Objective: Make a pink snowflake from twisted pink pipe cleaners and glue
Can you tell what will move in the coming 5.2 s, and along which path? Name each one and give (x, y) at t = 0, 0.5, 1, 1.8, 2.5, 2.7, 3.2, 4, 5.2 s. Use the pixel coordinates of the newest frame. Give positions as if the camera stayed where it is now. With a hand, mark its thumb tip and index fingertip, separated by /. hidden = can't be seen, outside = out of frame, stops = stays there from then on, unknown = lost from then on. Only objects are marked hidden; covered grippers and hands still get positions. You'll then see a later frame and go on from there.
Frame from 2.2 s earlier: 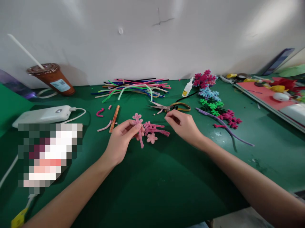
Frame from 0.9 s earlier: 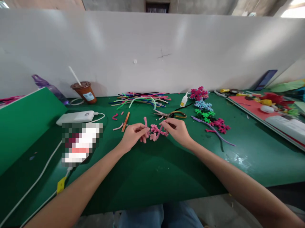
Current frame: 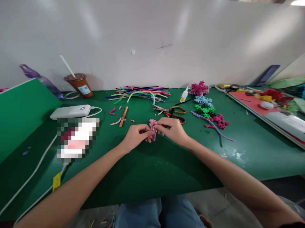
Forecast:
bunch of pink pipe cleaner flowers: (152, 129) (153, 130) (143, 120) (146, 122) (154, 129) (154, 130) (154, 130) (154, 128) (151, 126)
left hand: (155, 132)/(153, 137) (156, 135)/(156, 139) (147, 122)/(147, 125) (149, 125)/(149, 129) (155, 134)/(155, 136) (156, 135)/(155, 138) (157, 134)/(156, 139) (157, 134)/(156, 137) (154, 130)/(155, 133)
right hand: (156, 126)/(155, 131) (155, 129)/(153, 131) (160, 122)/(159, 120) (162, 118)/(159, 120) (155, 128)/(158, 131) (155, 128)/(158, 130) (153, 131)/(156, 133) (154, 128)/(155, 127) (163, 129)/(167, 130)

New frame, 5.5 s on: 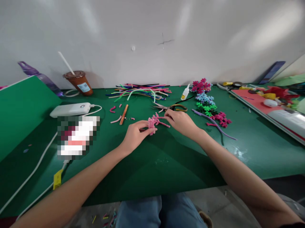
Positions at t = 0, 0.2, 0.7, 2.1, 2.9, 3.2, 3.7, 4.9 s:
right hand: (166, 117)/(165, 119) (164, 117)/(163, 117) (165, 117)/(165, 116) (156, 126)/(162, 131) (156, 127)/(158, 131) (156, 123)/(159, 128) (158, 129)/(159, 133) (159, 137)/(160, 139)

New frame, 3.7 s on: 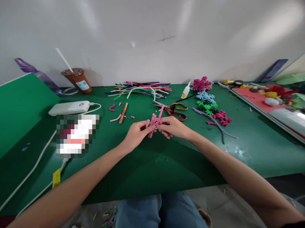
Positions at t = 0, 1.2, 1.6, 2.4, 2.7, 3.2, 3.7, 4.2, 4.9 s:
bunch of pink pipe cleaner flowers: (153, 125) (152, 125) (152, 127) (154, 132) (154, 132) (155, 129) (154, 130) (156, 129) (156, 131)
left hand: (155, 126)/(155, 131) (154, 126)/(153, 126) (156, 128)/(158, 125) (155, 132)/(157, 136) (157, 131)/(158, 135) (158, 129)/(161, 130) (158, 129)/(161, 128) (158, 131)/(159, 135) (161, 136)/(165, 142)
right hand: (158, 128)/(159, 131) (159, 135)/(160, 138) (156, 134)/(159, 137) (153, 129)/(148, 130) (156, 126)/(153, 129) (176, 105)/(176, 111) (163, 118)/(164, 124) (161, 121)/(156, 119) (154, 134)/(156, 134)

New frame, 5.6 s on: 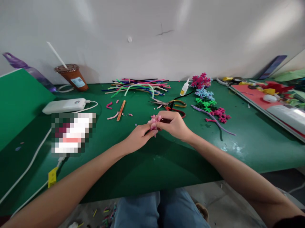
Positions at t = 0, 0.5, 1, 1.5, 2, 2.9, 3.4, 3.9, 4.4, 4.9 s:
pink pipe cleaner flower: hidden hidden hidden (161, 120) (166, 110) (155, 125) hidden hidden hidden hidden
right hand: (153, 124)/(157, 128) (152, 123)/(158, 126) (152, 127)/(155, 129) (163, 117)/(167, 119) (171, 108)/(167, 109) (161, 122)/(153, 122) (155, 129)/(158, 130) (151, 130)/(157, 131) (151, 130)/(156, 131) (175, 103)/(176, 99)

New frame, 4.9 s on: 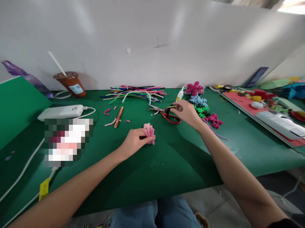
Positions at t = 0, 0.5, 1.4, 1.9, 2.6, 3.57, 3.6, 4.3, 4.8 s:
red and yellow handled scissors: (166, 111) (164, 109) (167, 101) (153, 111) (163, 110) (152, 120) (152, 120) (152, 120) (156, 116)
black pipe cleaner: (177, 105) (177, 105) (177, 110) (177, 114) (158, 129) (161, 111) stops
right hand: (171, 109)/(172, 106) (171, 114)/(168, 106) (170, 109)/(174, 97) (155, 118)/(156, 111) (164, 115)/(165, 111) (147, 136)/(154, 125) (147, 136)/(154, 125) (147, 133)/(155, 123) (153, 127)/(159, 120)

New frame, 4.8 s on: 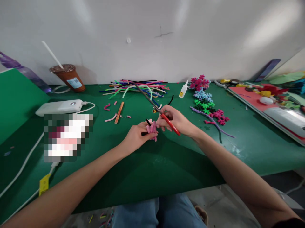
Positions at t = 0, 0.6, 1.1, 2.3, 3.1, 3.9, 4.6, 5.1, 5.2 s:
bunch of pink pipe cleaner flowers: (152, 129) (152, 130) (153, 129) (154, 132) (152, 125) (142, 119) (146, 121) stops
red and yellow handled scissors: (159, 111) (151, 121) (153, 120) (155, 116) (161, 107) (167, 118) (166, 122) stops
black pipe cleaner: (168, 105) (163, 110) stops
left hand: (158, 134)/(158, 136) (157, 135)/(156, 140) (158, 135)/(157, 139) (159, 134)/(158, 139) (156, 128)/(155, 137) (144, 120)/(143, 131) (150, 123)/(148, 132) stops
right hand: (156, 123)/(162, 116) (149, 135)/(157, 123) (149, 133)/(157, 121) (151, 129)/(160, 118) (155, 119)/(165, 111) (167, 130)/(170, 118) (164, 132)/(167, 124) (165, 133)/(173, 129) (165, 133)/(174, 129)

